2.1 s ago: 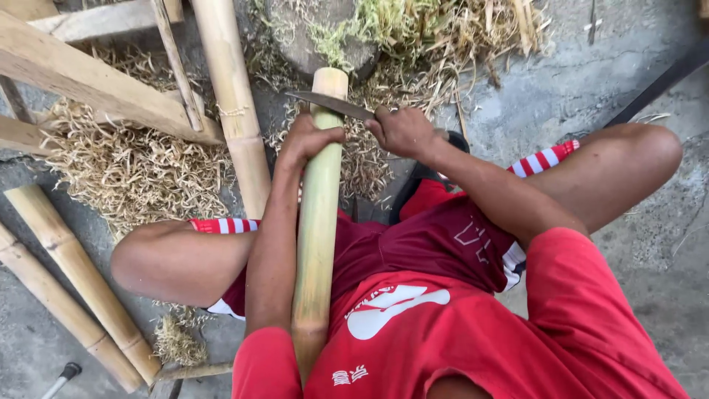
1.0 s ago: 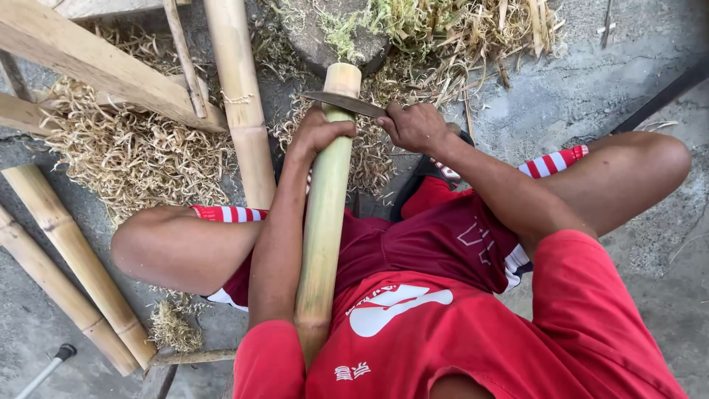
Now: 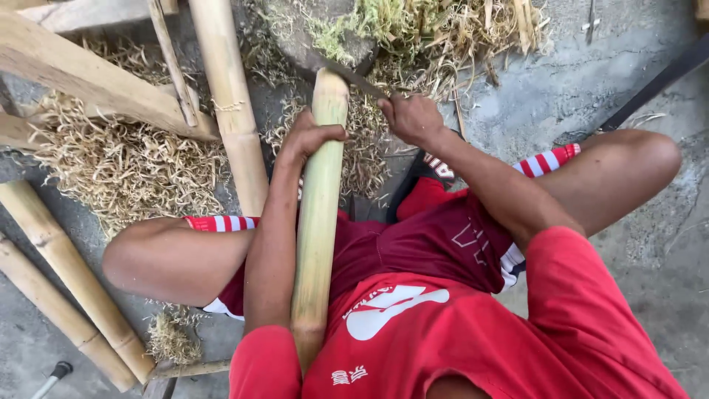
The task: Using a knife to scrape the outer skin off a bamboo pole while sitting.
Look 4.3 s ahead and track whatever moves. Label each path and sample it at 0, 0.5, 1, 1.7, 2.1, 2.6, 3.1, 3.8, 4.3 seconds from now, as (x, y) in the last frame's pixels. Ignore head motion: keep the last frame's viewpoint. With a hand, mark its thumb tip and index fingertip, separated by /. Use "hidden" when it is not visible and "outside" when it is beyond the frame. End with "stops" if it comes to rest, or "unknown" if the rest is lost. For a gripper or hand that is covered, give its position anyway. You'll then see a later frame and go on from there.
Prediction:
knife with curved steel blade: (366, 85) (365, 85) (360, 103) (363, 102) (362, 105) (365, 100) (358, 104) (362, 93) (369, 83)
right hand: (381, 100)/(396, 111) (381, 98)/(396, 106) (378, 114)/(391, 118) (378, 115)/(394, 122) (377, 116)/(392, 114) (377, 112)/(393, 116) (373, 116)/(389, 116) (376, 108)/(390, 118) (381, 96)/(395, 107)

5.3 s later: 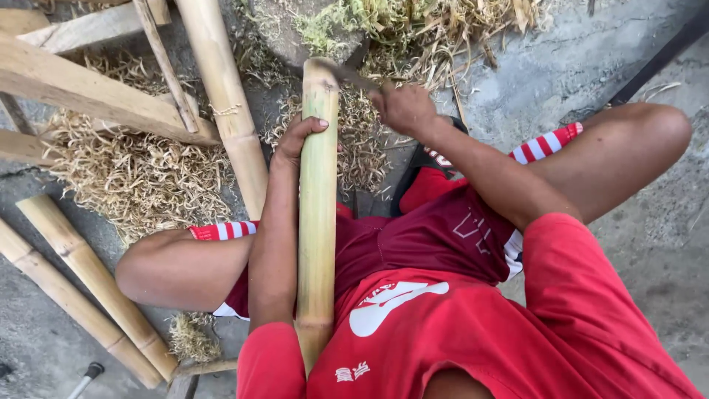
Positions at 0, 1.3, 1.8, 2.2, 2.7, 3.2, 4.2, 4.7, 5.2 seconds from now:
knife with curved steel blade: (361, 81) (353, 94) (351, 95) (358, 90) (352, 88) (364, 78) (361, 73) (352, 101) (354, 104)
left hand: (322, 125)/(331, 110) (320, 121)/(339, 116) (318, 119)/(340, 114) (320, 118)/(342, 116) (318, 120)/(339, 116) (322, 121)/(338, 114) (341, 138)/(315, 111) (333, 134)/(333, 127) (330, 132)/(331, 125)
right hand: (371, 91)/(389, 100) (369, 106)/(385, 107) (370, 108)/(385, 108) (371, 100)/(389, 99) (368, 98)/(388, 103) (374, 89)/(395, 96) (377, 88)/(389, 94) (370, 111)/(387, 110) (372, 116)/(385, 108)

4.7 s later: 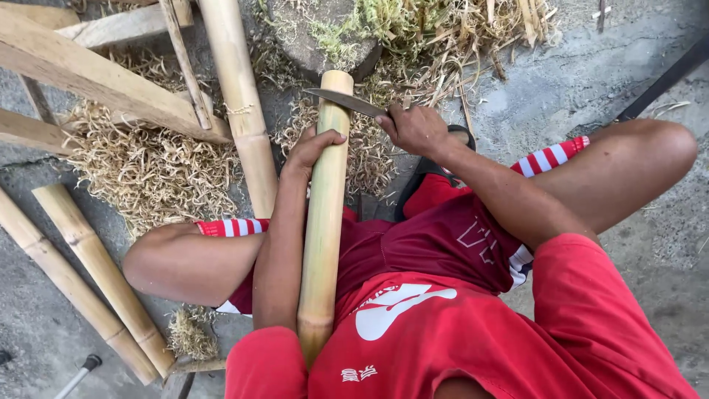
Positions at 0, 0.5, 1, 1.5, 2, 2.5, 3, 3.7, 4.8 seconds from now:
knife with curved steel blade: (361, 106) (363, 109) (368, 95) (366, 88) (365, 112) (370, 101) (360, 101) (363, 121) (370, 98)
left hand: (341, 138)/(341, 131) (338, 136)/(339, 129) (339, 137)/(340, 132) (338, 138)/(338, 127) (338, 136)/(341, 125) (344, 139)/(341, 124) (343, 139)/(342, 122) (344, 141)/(339, 114) (338, 138)/(342, 125)
right hand: (379, 117)/(395, 116) (380, 122)/(393, 115) (379, 104)/(392, 110) (381, 99)/(393, 105) (378, 121)/(396, 119) (383, 112)/(398, 117) (379, 119)/(394, 118) (377, 131)/(397, 131) (380, 109)/(392, 108)

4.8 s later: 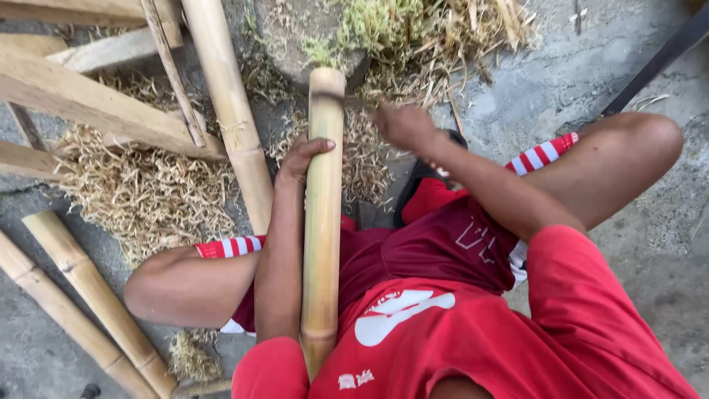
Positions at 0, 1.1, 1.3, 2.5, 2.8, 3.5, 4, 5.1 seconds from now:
knife with curved steel blade: (361, 103) (359, 92) (351, 120) (346, 122) (364, 88) (354, 110) (353, 101) (344, 130)
left hand: (332, 144)/(335, 132) (323, 143)/(338, 136) (323, 141)/(336, 134) (329, 147)/(314, 121) (341, 162)/(320, 132) (342, 158)/(321, 127) (340, 156)/(324, 127) (339, 157)/(332, 132)
right hand: (372, 114)/(384, 112) (379, 102)/(389, 112) (367, 129)/(384, 130) (364, 134)/(380, 130) (375, 102)/(393, 112) (368, 120)/(385, 124) (364, 111)/(381, 110) (362, 139)/(377, 127)

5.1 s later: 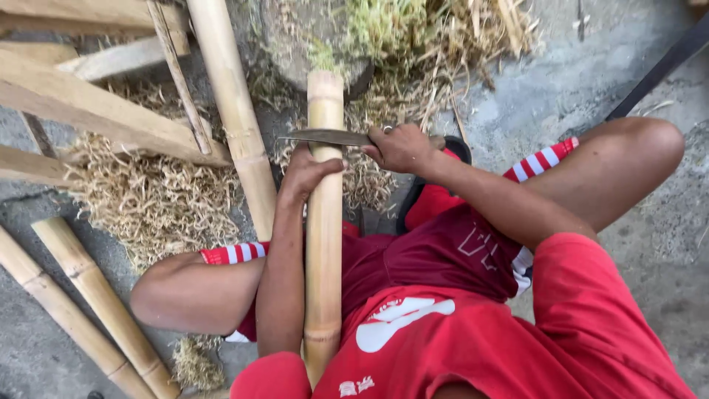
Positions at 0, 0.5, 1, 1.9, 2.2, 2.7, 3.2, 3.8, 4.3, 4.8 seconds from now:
knife with curved steel blade: (348, 139) (359, 98) (358, 120) (364, 100) (348, 128) (351, 132) (359, 123) (373, 79) (366, 85) (363, 97)
right hand: (366, 147)/(380, 136) (376, 112)/(393, 123) (369, 130)/(385, 132) (375, 111)/(387, 109) (360, 137)/(373, 137) (365, 141)/(376, 131) (371, 132)/(385, 123) (388, 94)/(407, 97) (385, 103)/(400, 103) (376, 111)/(391, 112)

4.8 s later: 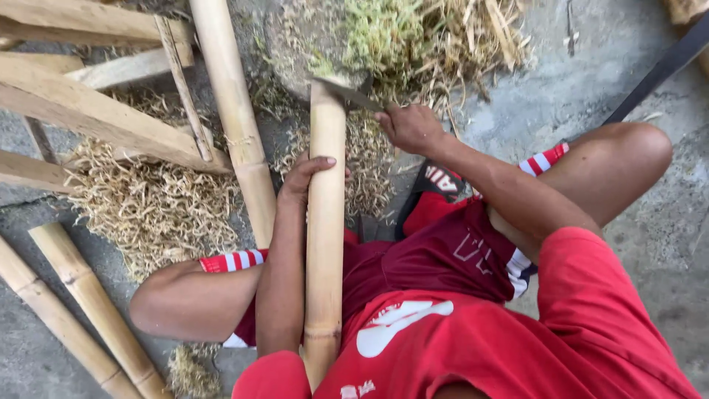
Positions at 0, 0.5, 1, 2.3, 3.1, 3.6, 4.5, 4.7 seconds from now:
knife with curved steel blade: (363, 101) (362, 107) (374, 82) (371, 88) (370, 95) stops
left hand: (331, 161)/(340, 148) (328, 160)/(340, 150) (346, 124)/(310, 79) (333, 125)/(322, 76) (326, 79)/(327, 75) (322, 91)/(314, 97) (331, 84)/(324, 86) (328, 100)/(317, 106)
right hand: (377, 114)/(391, 116) (373, 117)/(387, 122) (388, 101)/(400, 115) (384, 103)/(388, 107) stops

